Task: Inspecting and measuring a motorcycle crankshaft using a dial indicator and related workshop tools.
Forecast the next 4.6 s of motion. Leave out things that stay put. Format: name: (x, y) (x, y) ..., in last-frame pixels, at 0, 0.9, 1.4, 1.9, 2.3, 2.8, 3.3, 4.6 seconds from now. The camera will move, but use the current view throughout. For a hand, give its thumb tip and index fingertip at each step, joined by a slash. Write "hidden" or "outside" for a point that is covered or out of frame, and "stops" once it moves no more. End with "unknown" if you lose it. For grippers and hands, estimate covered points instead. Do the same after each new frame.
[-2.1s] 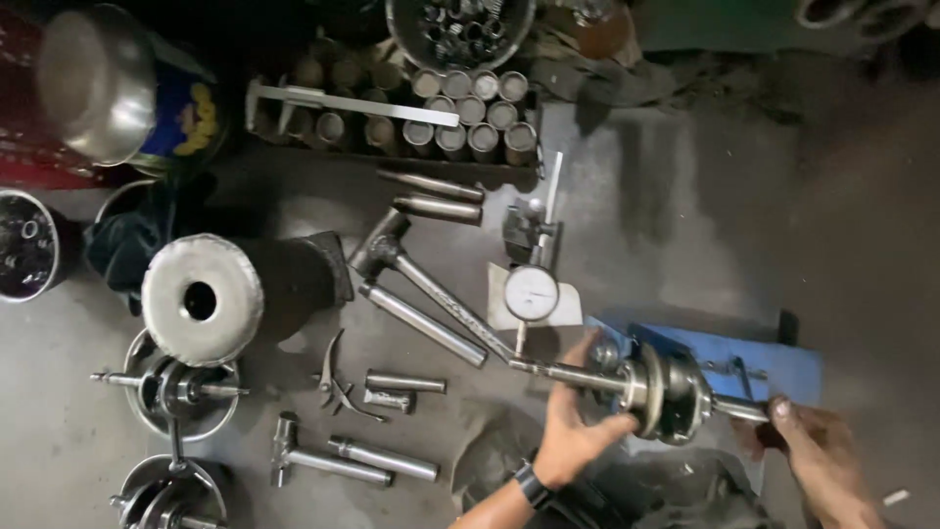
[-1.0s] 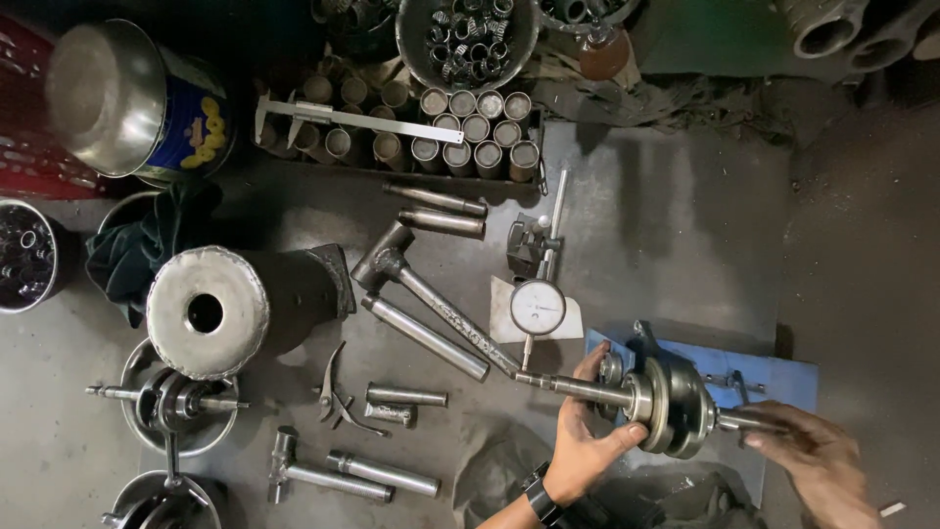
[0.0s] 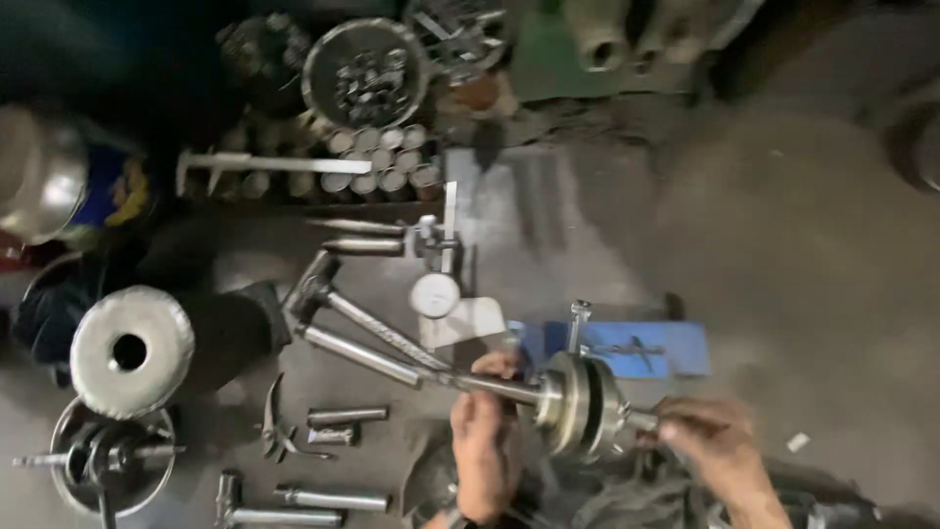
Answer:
steel crankshaft with connecting rod: (579, 406) outside outside (666, 450) (589, 406) (583, 401) (589, 418) (581, 416)
left hand: (495, 387)/(512, 368) (579, 358)/(576, 322) (625, 435)/(640, 409) (592, 454)/(588, 424) (525, 416)/(525, 397) (520, 411)/(522, 394) (549, 436)/(517, 371) (541, 432)/(514, 373)
right hand: (665, 433)/(661, 422) outside outside (728, 495)/(727, 421) (643, 420)/(640, 389) (635, 416)/(633, 388) (680, 418)/(677, 439) (659, 446)/(662, 416)

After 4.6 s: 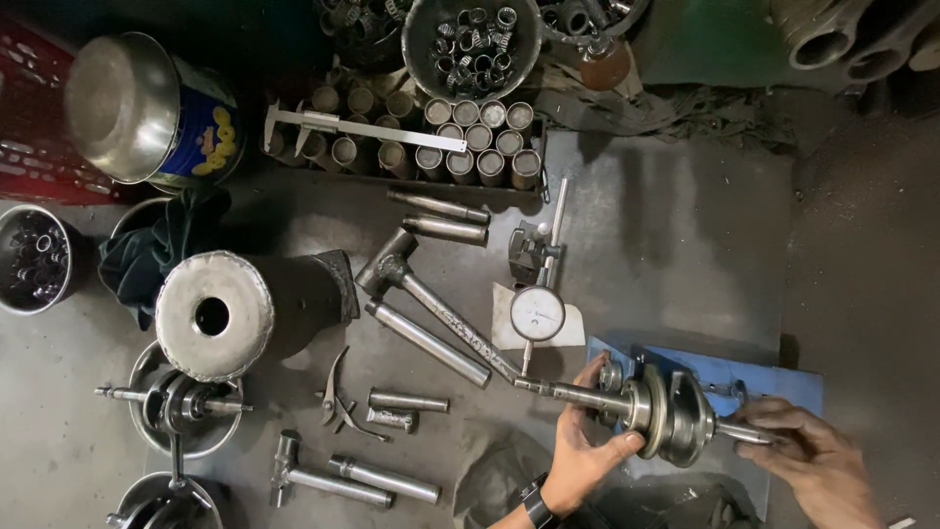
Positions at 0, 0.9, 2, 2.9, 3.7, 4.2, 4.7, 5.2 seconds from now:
steel crankshaft with connecting rod: (668, 413) (684, 461) (729, 476) (685, 399) (676, 423) (669, 422) stops
left hand: (636, 439)/(601, 360) (581, 448)/(634, 444) (638, 472)/(635, 431) (611, 401)/(613, 385) (653, 457)/(615, 374) stops
right hand: (748, 453)/(756, 421) (795, 459)/(780, 449) outside/(841, 495) (751, 510)/(761, 470) (806, 462)/(801, 442) (809, 459)/(800, 443) (806, 448)/(793, 443) (810, 446)/(792, 444)

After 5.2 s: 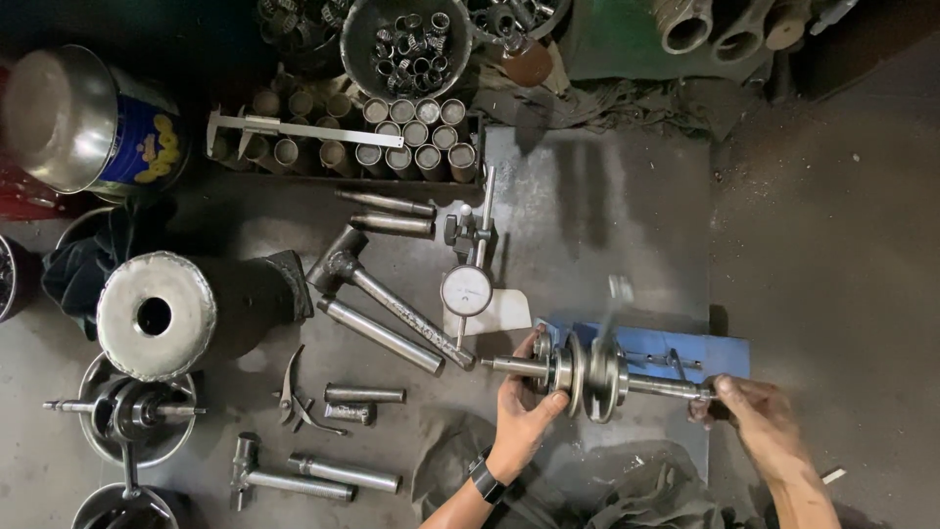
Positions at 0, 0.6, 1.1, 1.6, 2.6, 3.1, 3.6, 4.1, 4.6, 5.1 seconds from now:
steel crankshaft with connecting rod: (592, 376) (589, 374) (587, 372) (591, 370) (600, 380) (603, 391) stops
dial indicator on magnetic stand: (467, 266) (467, 266) (467, 266) (472, 260) (527, 255) (533, 263) stops
left hand: (563, 394)/(538, 334) (561, 396)/(535, 335) (543, 395)/(526, 332) (476, 261)/(463, 207) (517, 254)/(500, 188) (515, 259)/(511, 199) (513, 258)/(512, 200) (514, 257)/(513, 198) (512, 258)/(512, 200) (522, 265)/(496, 201)
right hand: (717, 390)/(705, 391) (710, 389)/(698, 391) (694, 407)/(697, 370) (702, 397)/(701, 372) (716, 394)/(707, 392) (725, 396)/(713, 398) (716, 413)/(713, 390) (732, 401)/(716, 407) (727, 400)/(707, 385) (722, 413)/(713, 397)

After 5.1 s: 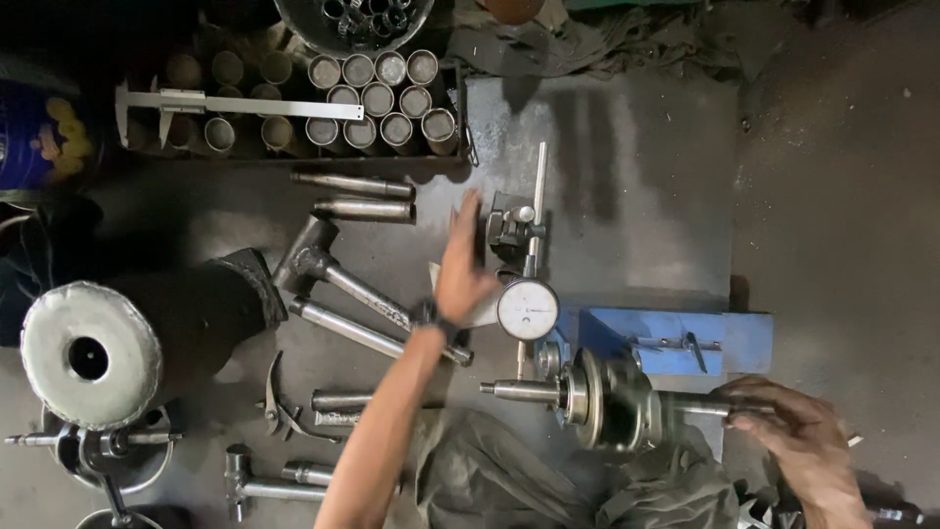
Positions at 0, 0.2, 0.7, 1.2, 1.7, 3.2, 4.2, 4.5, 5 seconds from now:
steel crankshaft with connecting rod: (609, 398) (609, 396) (597, 396) (591, 394) (597, 401) (600, 405) outside outside outside
left hand: (511, 269)/(475, 196) (500, 345)/(486, 317) (534, 419)/(536, 407) (558, 436)/(528, 357) (565, 436)/(532, 352) (546, 433)/(523, 368) outside outside (711, 462)/(708, 393)
right hand: (744, 422)/(733, 401) (741, 425)/(736, 392) (727, 413)/(722, 391) (749, 404)/(719, 376) (765, 402)/(726, 391) (754, 417)/(730, 384) outside/(873, 500) outside outside

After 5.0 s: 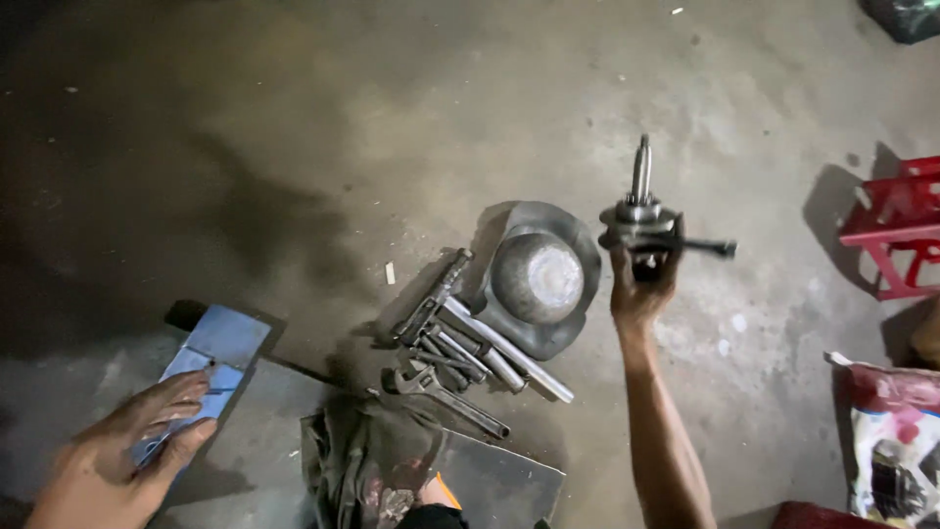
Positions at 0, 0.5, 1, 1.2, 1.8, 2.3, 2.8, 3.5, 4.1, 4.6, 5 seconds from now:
steel crankshaft with connecting rod: (642, 231) (486, 271) outside (154, 513) (179, 487) (255, 460) (243, 474) (190, 506) (189, 484) (189, 464) (189, 448)
left hand: (211, 422)/(188, 383) (278, 455)/(274, 423) outside outside outside/(174, 517) outside outside outside/(145, 525) outside outside unknown
right hand: (605, 248)/(656, 217) (516, 297)/(509, 249) (214, 475)/(185, 448) (207, 457)/(187, 437) (213, 447)/(198, 428) (353, 318)/(379, 313) (352, 348)/(352, 341) (277, 411)/(240, 364) outside unknown

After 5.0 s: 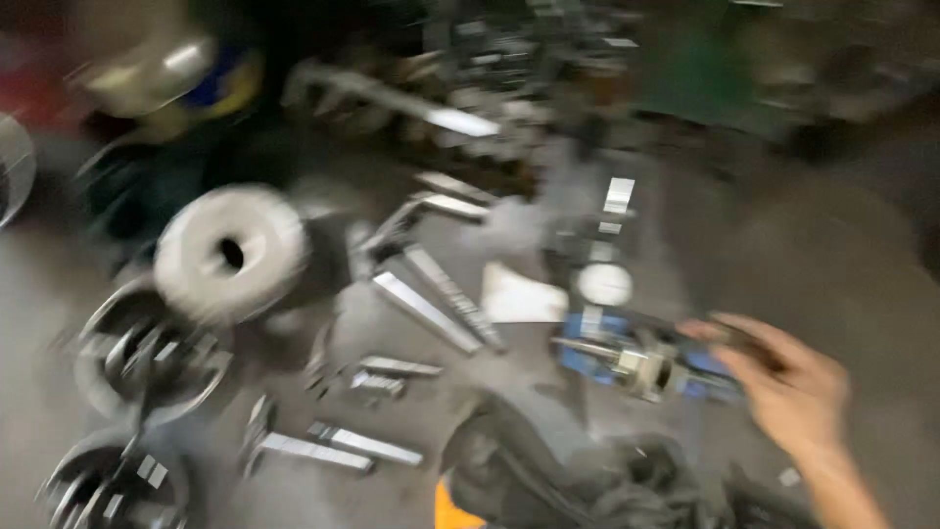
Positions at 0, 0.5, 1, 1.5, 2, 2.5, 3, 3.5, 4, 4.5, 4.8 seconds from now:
steel crankshaft with connecting rod: (649, 367) (649, 367) (641, 368) (647, 370) (640, 371) (635, 367) (673, 439) (694, 450) (667, 406) (655, 328) (568, 292)
small steel piston pin: hidden (753, 395) (725, 351) (731, 352) (724, 353) (734, 352) (842, 482) (877, 463) (934, 431) (852, 371) (721, 280)
right hand: (723, 354)/(725, 322) (772, 382)/(761, 343) (739, 369)/(739, 355) (752, 363)/(749, 349) (746, 366)/(742, 352) (724, 383)/(735, 341) (813, 504)/(828, 464) (752, 379)/(723, 389) (912, 469)/(881, 419) (843, 393)/(841, 344) (737, 295)/(741, 262)

